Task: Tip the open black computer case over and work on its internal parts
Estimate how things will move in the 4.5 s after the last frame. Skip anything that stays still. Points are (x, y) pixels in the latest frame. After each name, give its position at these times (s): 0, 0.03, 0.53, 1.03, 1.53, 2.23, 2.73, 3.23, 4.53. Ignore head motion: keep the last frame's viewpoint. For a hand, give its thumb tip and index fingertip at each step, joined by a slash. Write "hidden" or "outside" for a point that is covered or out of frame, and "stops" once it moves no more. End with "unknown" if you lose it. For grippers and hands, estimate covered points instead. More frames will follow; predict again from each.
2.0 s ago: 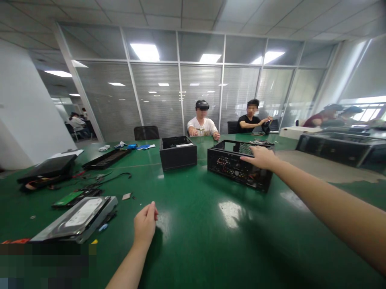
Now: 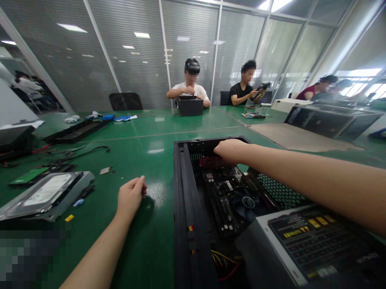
black computer case with teal fan: (191, 105) (191, 105) (191, 105) (191, 105) (191, 105) (191, 105) (191, 105) (257, 150) (240, 206)
black computer case with dark fan and red card: (253, 215) (253, 215) (253, 215) (230, 198) (157, 123) (184, 103) stops
left hand: (144, 178)/(145, 189) (145, 178)/(146, 189) (142, 179)/(144, 190) (127, 177)/(136, 187) (127, 177)/(138, 189) (138, 177)/(142, 191) (142, 178)/(144, 191) (145, 177)/(146, 190) (148, 178)/(148, 190)
right hand: (221, 160)/(218, 156) (221, 159)/(219, 155) (232, 178)/(223, 166) (273, 247)/(230, 215) (161, 140)/(156, 133) (200, 199)/(199, 197) (217, 173)/(216, 162) (257, 152)/(262, 149) (208, 161)/(202, 158)

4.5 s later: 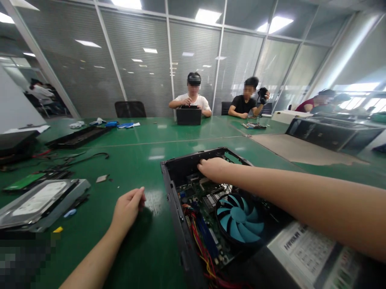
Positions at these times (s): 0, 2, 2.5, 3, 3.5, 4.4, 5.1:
black computer case with teal fan: (241, 225) hidden (188, 116) stops
black computer case with dark fan and red card: (189, 115) (189, 115) (189, 115) (189, 115) (220, 147) (236, 235) (236, 235)
left hand: (145, 190)/(145, 203) (131, 190)/(133, 203) (126, 191)/(129, 206) (135, 194)/(135, 209) (137, 192)/(136, 206) (138, 191)/(138, 205) (142, 192)/(142, 206)

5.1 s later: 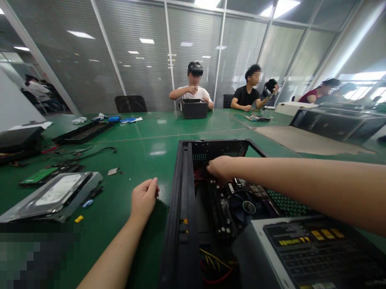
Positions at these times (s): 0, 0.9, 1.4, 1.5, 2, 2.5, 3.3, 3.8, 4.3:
black computer case with teal fan: (195, 108) (195, 108) (195, 108) (195, 108) (195, 108) (195, 108) (254, 141) (272, 173) (283, 224)
black computer case with dark fan and red card: (247, 217) (247, 217) (247, 217) (247, 217) (210, 187) (198, 106) stops
left hand: (156, 181)/(157, 194) (159, 181)/(159, 194) (158, 181)/(157, 194) (157, 181)/(157, 194) (122, 181)/(131, 189) (138, 181)/(142, 193) (152, 179)/(152, 193) (153, 179)/(154, 191) (154, 180)/(155, 191)
right hand: (223, 186)/(216, 176) (233, 164)/(225, 157) (233, 171)/(231, 163) (245, 189)/(235, 173) (254, 220)/(213, 182) (176, 171)/(170, 153) (250, 147)/(252, 136) (273, 201)/(263, 191) (252, 172)/(232, 161)

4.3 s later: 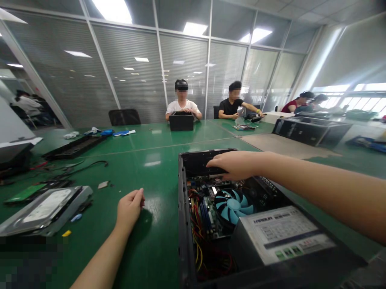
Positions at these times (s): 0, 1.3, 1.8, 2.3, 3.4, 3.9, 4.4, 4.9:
black computer case with teal fan: (247, 221) (247, 221) (247, 221) (201, 193) (157, 135) stops
black computer case with dark fan and red card: (182, 121) (182, 121) (182, 121) (182, 121) (182, 121) (182, 121) (182, 121) (231, 150)
left hand: (143, 191)/(144, 202) (146, 190)/(147, 201) (144, 191)/(144, 203) (116, 193)/(123, 201) (134, 192)/(136, 205) (138, 191)/(139, 203) stops
right hand: (225, 179)/(210, 171) (217, 170)/(216, 168) (275, 253)/(243, 205) (233, 218)/(203, 188) (235, 196)/(237, 177) (238, 185)/(242, 167) (235, 175)/(242, 154) (221, 166)/(227, 154)

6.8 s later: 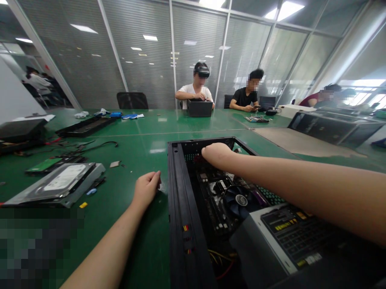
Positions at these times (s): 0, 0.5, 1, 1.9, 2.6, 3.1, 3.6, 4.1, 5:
black computer case with teal fan: (200, 108) (200, 108) (200, 108) (200, 108) (241, 136) (244, 144) (263, 200) stops
black computer case with dark fan and red card: (244, 213) (244, 213) (221, 194) (199, 101) stops
left hand: (160, 173)/(161, 184) (159, 173)/(158, 185) (137, 170)/(142, 180) (145, 169)/(147, 183) (149, 169)/(150, 182) (150, 170)/(151, 182) (153, 170)/(153, 182) (156, 170)/(155, 182) (159, 171)/(158, 183)
right hand: (206, 158)/(207, 157) (221, 180)/(214, 165) (247, 229)/(218, 219) (218, 159)/(216, 147) (231, 138)/(233, 131) (232, 150)/(238, 147) unknown

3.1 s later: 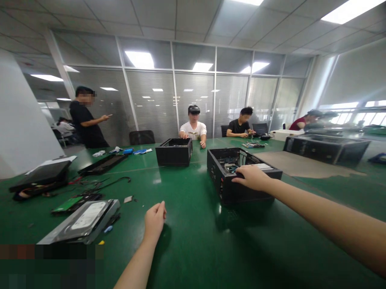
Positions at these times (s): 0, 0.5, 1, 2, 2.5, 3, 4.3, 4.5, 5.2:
black computer case with teal fan: (242, 173) (258, 223) (258, 223) (258, 223) (258, 223) (238, 215) (186, 154) stops
black computer case with dark fan and red card: (174, 152) (174, 152) (174, 152) (174, 152) (174, 152) (174, 152) (174, 152) (174, 152) (248, 175)
left hand: (165, 203)/(165, 214) (168, 202)/(167, 214) (170, 203)/(168, 215) (172, 203)/(171, 215) (170, 203)/(169, 215) (159, 202)/(160, 212) (174, 206)/(170, 207) (178, 209)/(174, 213) (176, 209)/(173, 213)

